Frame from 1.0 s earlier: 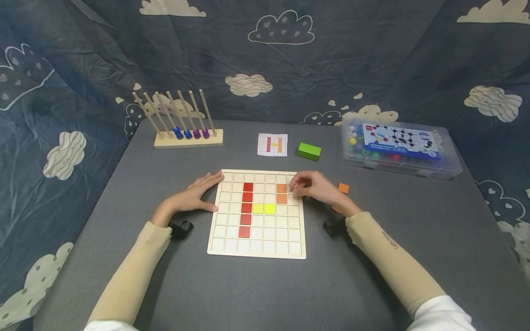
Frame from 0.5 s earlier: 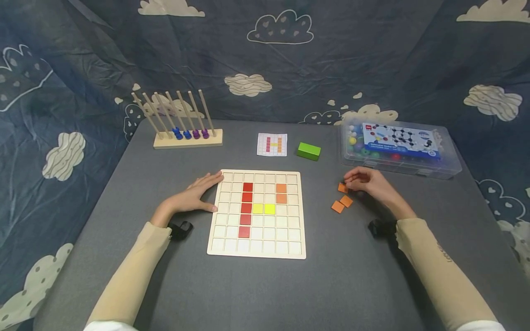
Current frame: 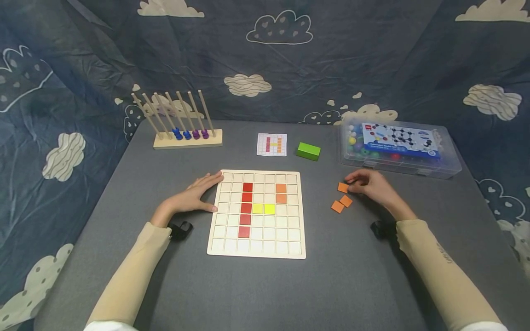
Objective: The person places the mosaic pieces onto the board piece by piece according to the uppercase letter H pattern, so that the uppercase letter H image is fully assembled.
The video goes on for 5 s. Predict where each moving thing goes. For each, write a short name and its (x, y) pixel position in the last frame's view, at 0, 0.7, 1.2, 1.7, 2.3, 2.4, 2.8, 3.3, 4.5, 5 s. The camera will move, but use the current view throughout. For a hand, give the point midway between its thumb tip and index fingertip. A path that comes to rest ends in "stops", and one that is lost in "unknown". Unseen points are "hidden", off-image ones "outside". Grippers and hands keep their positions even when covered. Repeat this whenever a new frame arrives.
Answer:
orange square mosaic tile: (343, 188) (332, 188) (286, 207) (281, 209) stops
orange square mosaic tile: (346, 201) (346, 201) (346, 201) (346, 201) (346, 201) (346, 201) (346, 201) (346, 201) (283, 219) (281, 221)
right hand: (353, 184) (340, 185) (296, 202) (291, 204) (327, 188) (339, 187) (355, 188) (353, 199) (293, 214) (292, 214)

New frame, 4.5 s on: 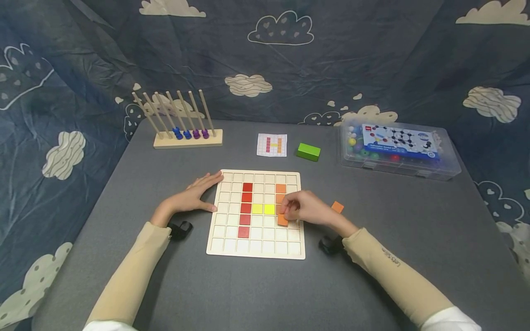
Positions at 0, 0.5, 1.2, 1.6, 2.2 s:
right hand: (293, 214) (292, 214) (339, 196) (346, 202) (343, 208)

